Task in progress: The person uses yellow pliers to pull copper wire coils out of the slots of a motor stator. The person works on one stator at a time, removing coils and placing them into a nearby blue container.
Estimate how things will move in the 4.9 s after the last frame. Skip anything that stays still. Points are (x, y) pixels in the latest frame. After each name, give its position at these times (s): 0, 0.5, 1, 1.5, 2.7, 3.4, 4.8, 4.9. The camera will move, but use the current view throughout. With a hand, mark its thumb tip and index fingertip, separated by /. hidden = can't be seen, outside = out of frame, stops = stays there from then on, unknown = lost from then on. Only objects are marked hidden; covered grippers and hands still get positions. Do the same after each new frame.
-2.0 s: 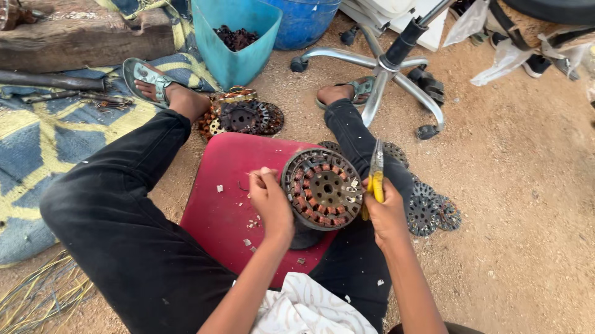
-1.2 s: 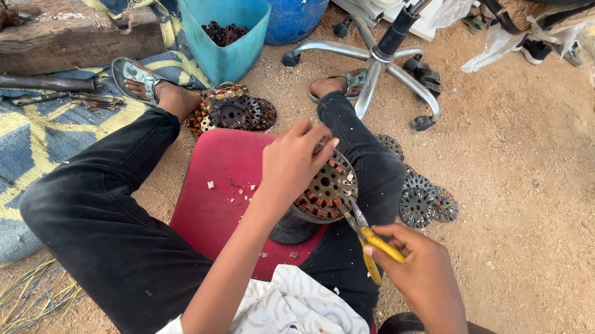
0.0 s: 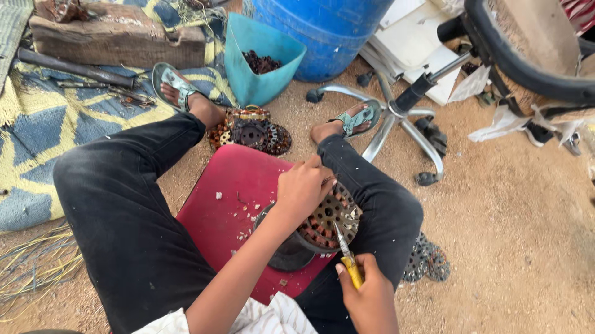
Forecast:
yellow-handled pliers: (349, 260) (356, 240) (353, 239) (346, 261) (326, 256) (358, 251) (345, 251) (345, 250)
round motor stator with copper coils: (329, 213) (326, 203) (326, 198) (328, 202) (325, 209) (327, 202) (325, 210) (318, 201)
bunch of copper wire coils: hidden hidden (345, 197) (303, 164) (329, 181) (324, 175) (322, 195) (318, 190)
left hand: (333, 182)/(329, 179) (335, 166)/(328, 162) (369, 204)/(355, 202) (321, 159)/(312, 160) (345, 179)/(336, 176) (346, 172)/(327, 176) (345, 212)/(352, 194) (351, 234)/(364, 216)
right hand: (340, 265)/(354, 263) (343, 240)/(348, 240) (339, 246)/(345, 241) (344, 275)/(355, 252) (320, 249)/(320, 248) (347, 257)/(366, 252) (330, 252)/(336, 253) (332, 254)/(338, 256)

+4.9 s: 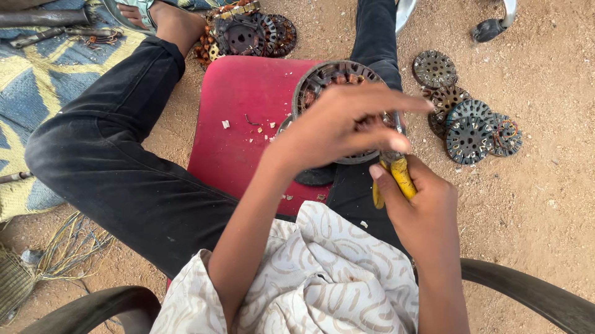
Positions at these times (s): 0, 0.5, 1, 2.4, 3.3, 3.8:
yellow-handled pliers: (393, 165) (381, 193) (385, 197) (358, 183) (382, 177) (374, 183)
bunch of copper wire coils: (340, 93) (311, 67) (318, 67) (313, 68) (346, 114) (354, 139)
left hand: (401, 146)/(417, 113) (339, 54)/(325, 46) (343, 60)/(329, 59) (334, 63)/(319, 66) (384, 127)/(391, 99) (381, 174)/(369, 149)
right hand: (376, 173)/(384, 174) (385, 213)/(394, 198) (391, 216)/(397, 201) (337, 179)/(340, 175) (362, 172)/(360, 183) (353, 177)/(352, 176)

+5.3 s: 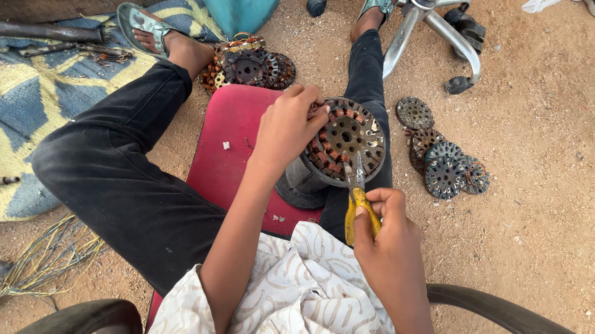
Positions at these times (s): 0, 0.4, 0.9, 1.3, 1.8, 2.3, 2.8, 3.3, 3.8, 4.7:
yellow-handled pliers: (358, 197) (363, 200) (362, 206) (359, 208) (369, 198) (359, 202) (369, 202) (362, 204) (406, 189) (376, 218)
round motor stator with copper coils: (346, 137) (347, 140) (349, 140) (352, 141) (354, 142) (353, 143) (354, 144) (351, 144) (350, 155) (355, 146)
bunch of copper wire coils: (316, 109) (324, 111) (327, 109) hidden hidden hidden hidden hidden (375, 105) (336, 97)
left hand: (326, 111)/(316, 102) (330, 109)/(320, 99) (334, 110)/(323, 101) (353, 92)/(340, 87) (378, 100)/(373, 93) (373, 99)/(368, 95) (375, 99)/(370, 92) (382, 91)/(371, 82) (410, 103)/(417, 104) (354, 104)/(341, 100)
right hand: (358, 207)/(371, 197) (355, 215)/(368, 226) (353, 212)/(349, 217) (347, 215)/(348, 225) (356, 208)/(361, 225) (341, 210)/(354, 222) (352, 209)/(356, 218) (347, 209)/(348, 216) (391, 190)/(383, 196) (379, 223)/(385, 216)

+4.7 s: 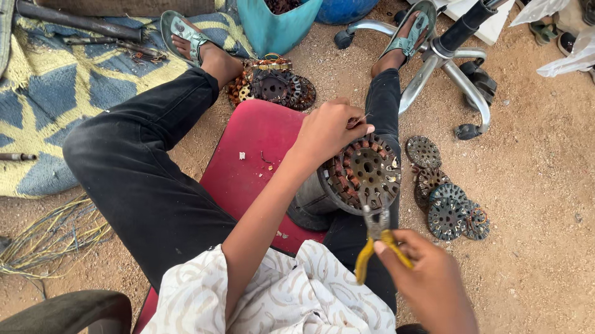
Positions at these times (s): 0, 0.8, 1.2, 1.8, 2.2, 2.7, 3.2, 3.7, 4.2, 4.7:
yellow-handled pliers: (378, 239) (407, 200) (417, 166) (422, 200) (397, 225) (384, 215) (379, 216) (388, 220) (409, 238) (408, 239)
bunch of copper wire coils: (354, 122) hidden hidden (335, 118) (362, 124) (378, 146) (376, 145) (402, 157) (378, 125) (383, 139)
left hand: (371, 130)/(359, 125) (358, 124)/(342, 127) (345, 127)/(330, 133) (345, 84)/(345, 101) (384, 128)/(369, 123) (385, 153)/(385, 139) (385, 151)/(382, 140) (433, 169)/(415, 158) (401, 132)/(384, 121) (403, 155)/(389, 136)
right hand: (381, 244)/(386, 239) (394, 185)/(400, 198) (404, 156)/(416, 162) (421, 218)/(424, 201) (397, 234)/(410, 220) (383, 221)/(396, 203) (359, 224)/(387, 236) (374, 221)/(386, 229) (408, 248)/(418, 241) (410, 246)/(415, 236)

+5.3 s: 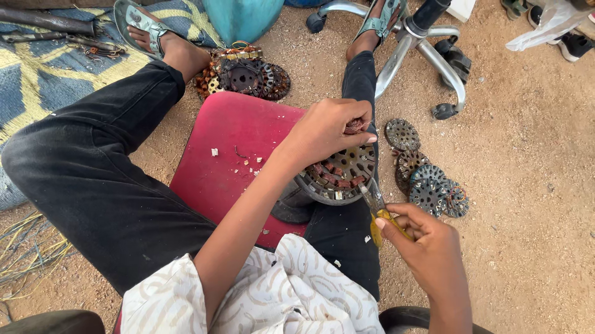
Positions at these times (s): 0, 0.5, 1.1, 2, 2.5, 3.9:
yellow-handled pliers: (380, 215) (379, 206) (365, 211) (383, 189) (349, 197) (330, 187)
round motor stator with copper coils: (342, 162) (340, 161) (339, 164) (341, 144) stops
bunch of copper wire coils: (354, 125) (353, 127) (354, 129) (348, 121) (323, 93) (335, 102)
left hand: (374, 140)/(361, 122) (370, 142)/(358, 124) (368, 140)/(357, 124) (380, 141)/(370, 133) (349, 88)/(356, 80) (366, 109)/(366, 101)
right hand: (382, 223)/(385, 206) (378, 216)/(384, 205) (352, 213)/(350, 211) (365, 188)/(363, 191) (333, 208)/(363, 191) (309, 201)/(356, 171)

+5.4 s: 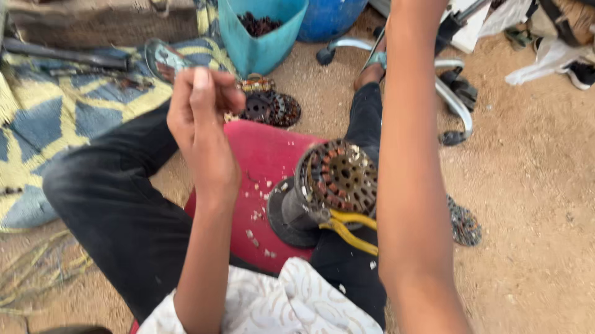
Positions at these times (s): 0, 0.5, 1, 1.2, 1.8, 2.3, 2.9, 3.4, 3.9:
yellow-handled pliers: (339, 222) (339, 222) (371, 237) (442, 218) (399, 250) (399, 245) (398, 237) (388, 237) (379, 237)
round motor stator with copper coils: (344, 173) (344, 173) (344, 173) (344, 173) (343, 185) (347, 189) (348, 188) (345, 188) (342, 187)
left hand: (196, 74)/(224, 85) (296, 106)/(296, 107) (327, 172)/(333, 129) (316, 218)/(353, 136) (342, 223)/(338, 151) (354, 226)/(367, 158) (364, 228)/(367, 173) (362, 228)/(367, 178) (363, 227)/(371, 178)

